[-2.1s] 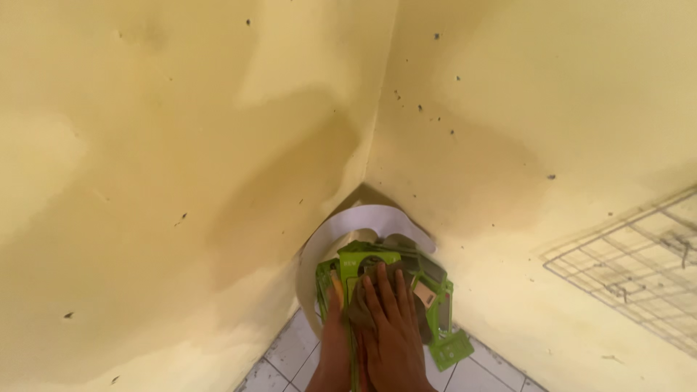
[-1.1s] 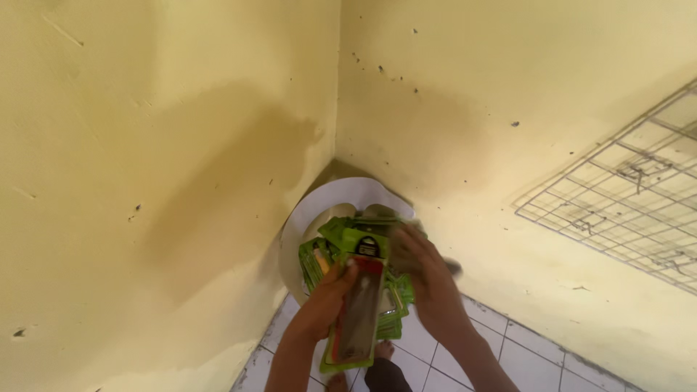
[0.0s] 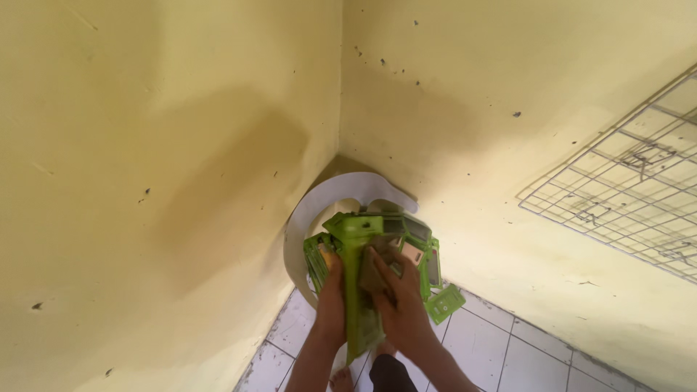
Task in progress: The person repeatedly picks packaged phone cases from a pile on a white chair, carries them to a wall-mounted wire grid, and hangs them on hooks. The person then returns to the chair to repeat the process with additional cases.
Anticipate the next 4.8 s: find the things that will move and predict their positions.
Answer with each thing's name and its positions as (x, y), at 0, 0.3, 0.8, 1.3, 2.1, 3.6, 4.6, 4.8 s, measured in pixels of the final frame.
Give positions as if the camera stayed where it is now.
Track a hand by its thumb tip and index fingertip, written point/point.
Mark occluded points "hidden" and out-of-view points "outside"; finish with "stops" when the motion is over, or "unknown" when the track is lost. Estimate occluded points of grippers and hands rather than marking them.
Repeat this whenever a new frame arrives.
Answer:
green package with red-edged phone case: (357, 294) (362, 295) (361, 293) (348, 283) (328, 254) outside outside outside
dark brown wiping cloth: (381, 270) (394, 271) (351, 238) (358, 276) (388, 300) (404, 291) hidden hidden
left hand: (344, 256)/(368, 245) (344, 266)/(366, 263) (336, 252)/(362, 242) (321, 248)/(345, 245) (296, 228)/(322, 223) outside/(564, 357) outside outside
right hand: (381, 294)/(378, 254) (399, 283)/(394, 254) (351, 267)/(342, 233) (352, 322)/(342, 285) (383, 313)/(387, 302) outside outside outside

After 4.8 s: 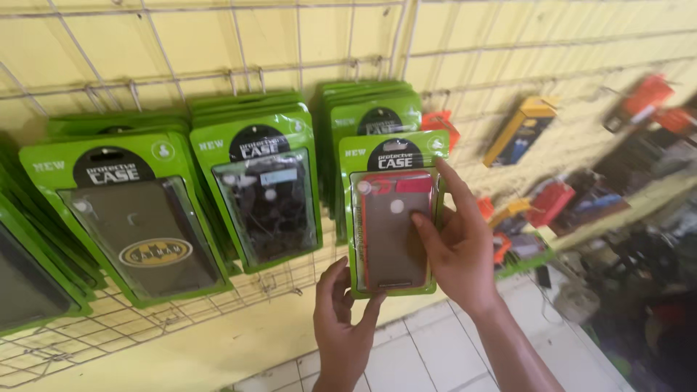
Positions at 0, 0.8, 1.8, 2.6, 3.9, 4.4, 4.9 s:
green package with red-edged phone case: (393, 216) (384, 198) outside (303, 0) (295, 9) (295, 9) hidden
left hand: (382, 304)/(350, 269) (380, 270)/(350, 239) (349, 22)/outside (240, 36)/(221, 20) (205, 39)/outside outside outside
right hand: (416, 225)/(439, 167) (406, 183)/(417, 129) outside outside (350, 32)/outside outside/(309, 381) outside

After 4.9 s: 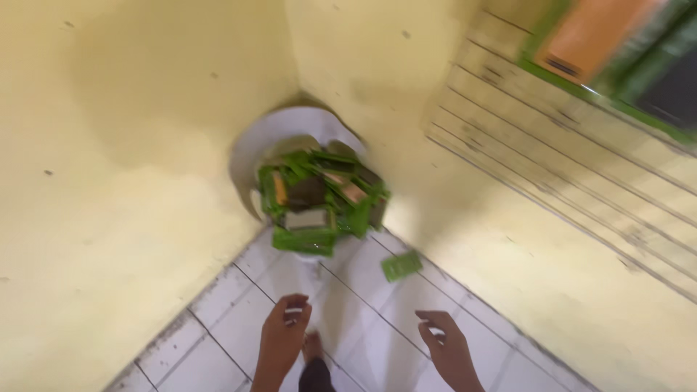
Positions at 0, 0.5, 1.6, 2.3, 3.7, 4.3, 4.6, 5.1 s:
green package with clear phone case: hidden (308, 131) (298, 119) (259, 134) (238, 158) (219, 98) (213, 83) (249, 113)
dark brown wiping cloth: (307, 193) (307, 193) (307, 193) (307, 193) (306, 167) (231, 82) (261, 128) (283, 146)
left hand: (309, 306)/(306, 298) (247, 238)/(249, 235) (281, 173)/(281, 171) (272, 170)/(278, 172) (239, 178)/(258, 179) (220, 96)/(247, 92) (201, 70)/(234, 68) (248, 102)/(249, 91)
right hand: (422, 326)/(420, 313) (329, 229)/(329, 220) (318, 141)/(317, 137) (276, 168)/(274, 164) (306, 174)/(314, 166) (221, 126)/(212, 84) (255, 165)/(246, 137) (280, 138)/(293, 136)

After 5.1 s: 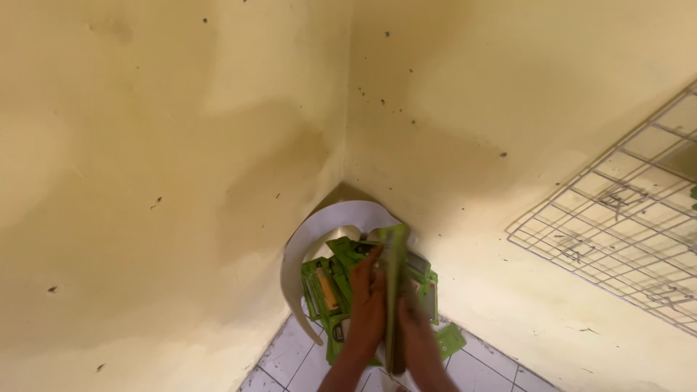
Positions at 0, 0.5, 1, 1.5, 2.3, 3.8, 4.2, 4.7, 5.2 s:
green package with clear phone case: (393, 296) (363, 302) (338, 305) (354, 286) (321, 335) (467, 389) outside outside outside
dark brown wiping cloth: (407, 310) (417, 256) (345, 305) (417, 321) (406, 339) (351, 273) stops
left hand: (383, 274)/(368, 247) (345, 281)/(375, 280) (305, 265)/(339, 255) (329, 282)/(332, 271) (294, 316)/(298, 307) (456, 355)/(456, 343) outside/(642, 369) outside outside
right hand: (404, 302)/(407, 288) (411, 285)/(422, 230) (322, 366)/(323, 309) (394, 310)/(396, 302) (412, 323)/(406, 321) outside/(489, 373) outside outside unknown

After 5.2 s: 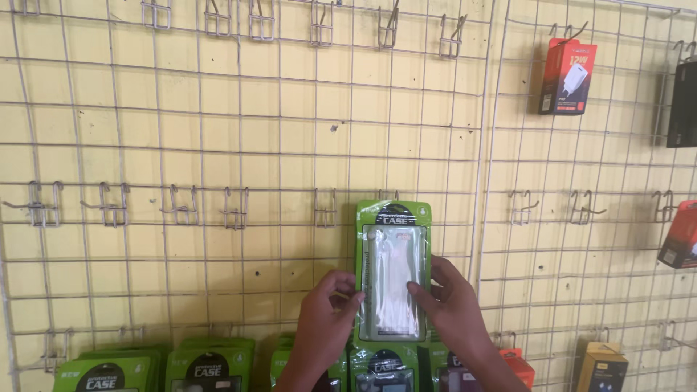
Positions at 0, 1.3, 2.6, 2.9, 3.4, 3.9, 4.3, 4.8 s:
left hand: (364, 295)/(358, 282) (361, 283)/(355, 275) outside outside outside outside outside outside
right hand: (409, 284)/(415, 259) (406, 281)/(416, 270) outside outside outside outside outside outside

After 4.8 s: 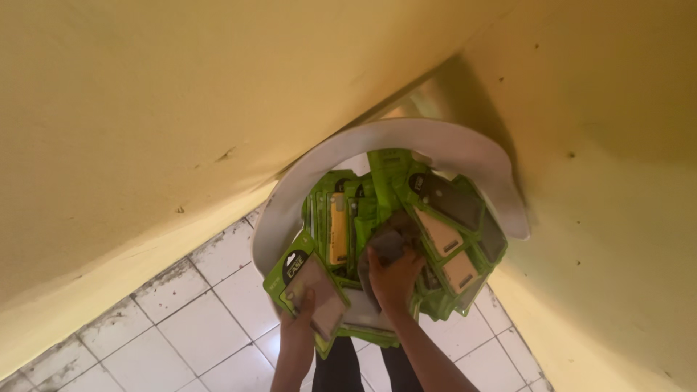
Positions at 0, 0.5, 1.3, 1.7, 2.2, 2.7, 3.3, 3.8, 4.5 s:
green package with pink phone case: (309, 294) (315, 310) outside outside outside outside outside (431, 311) (351, 304)
dark brown wiping cloth: (388, 250) (400, 246) (440, 351) (406, 361) (463, 374) (478, 358) (437, 270) (399, 306) (387, 314)
left hand: (309, 291)/(318, 288) (306, 299)/(317, 290) outside (403, 335)/(458, 349) (403, 302)/(424, 260) outside (390, 306)/(438, 300) (377, 253)/(419, 269) (309, 268)/(344, 255)
right hand: (371, 249)/(408, 242) (387, 264)/(403, 242) outside outside outside outside outside/(454, 324) outside (399, 364)/(397, 351)

